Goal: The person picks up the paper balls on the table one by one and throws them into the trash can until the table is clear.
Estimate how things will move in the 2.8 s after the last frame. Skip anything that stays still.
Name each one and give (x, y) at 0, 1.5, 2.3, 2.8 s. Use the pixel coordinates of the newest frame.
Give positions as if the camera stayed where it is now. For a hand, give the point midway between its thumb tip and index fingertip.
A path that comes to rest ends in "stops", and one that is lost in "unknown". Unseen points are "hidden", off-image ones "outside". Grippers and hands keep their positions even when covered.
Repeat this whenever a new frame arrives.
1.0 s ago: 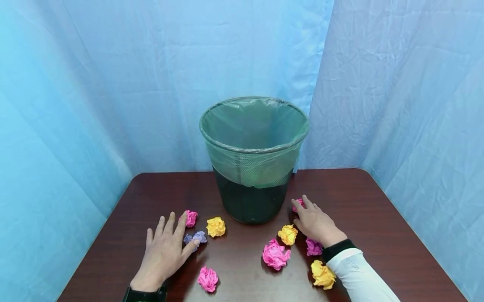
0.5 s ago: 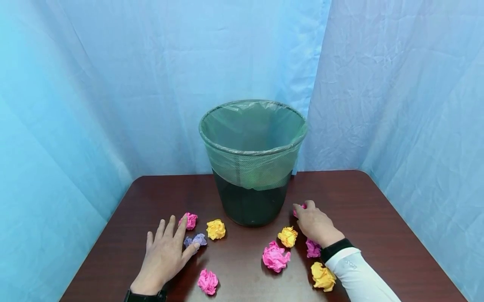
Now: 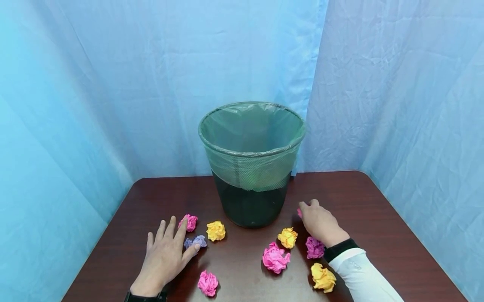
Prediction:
small pink paper ball: (300, 213) (308, 136) (279, 128) (274, 128)
left hand: (194, 231) (204, 218) (211, 220) (215, 218)
right hand: (302, 211) (306, 137) (277, 127) (273, 128)

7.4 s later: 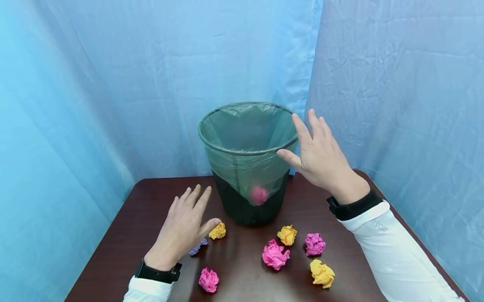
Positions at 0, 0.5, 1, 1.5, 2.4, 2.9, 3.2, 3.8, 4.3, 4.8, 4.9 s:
left hand: (217, 204) (213, 206) (208, 210) (203, 215) (196, 225) (197, 227) (201, 231) (202, 239) (203, 243) stops
right hand: (289, 134) (299, 150) (302, 172) (299, 189) (301, 196) stops

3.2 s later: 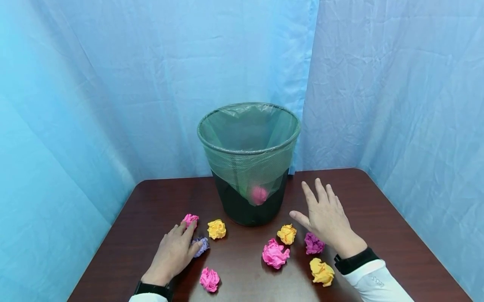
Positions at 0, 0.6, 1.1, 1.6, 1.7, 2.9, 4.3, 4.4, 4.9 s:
lavender paper ball: (201, 246) (201, 246) (201, 247) (202, 248) (202, 248) (201, 242) (198, 212) (197, 211) (192, 199)
left hand: (201, 231) (203, 239) (203, 243) (205, 246) (205, 247) (204, 243) (200, 212) (199, 210) (194, 199)

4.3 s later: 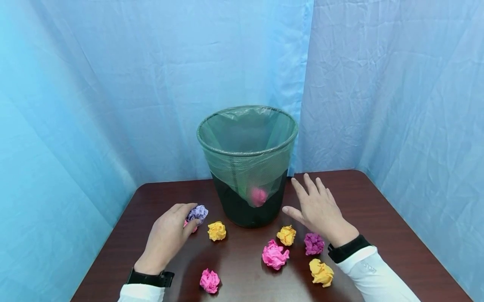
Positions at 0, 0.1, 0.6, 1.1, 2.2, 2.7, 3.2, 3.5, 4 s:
lavender paper ball: (197, 213) (197, 211) (192, 200) (190, 190) (192, 158) (204, 146) (219, 137) (224, 135) (231, 138)
left hand: (200, 213) (199, 211) (194, 200) (192, 191) (195, 159) (207, 146) (222, 135) (226, 134) (233, 135)

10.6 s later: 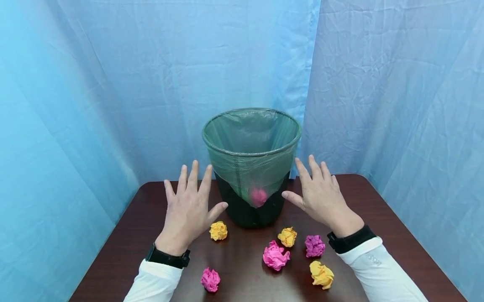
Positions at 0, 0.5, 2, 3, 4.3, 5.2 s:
left hand: (220, 185) (222, 192) (226, 210) unknown

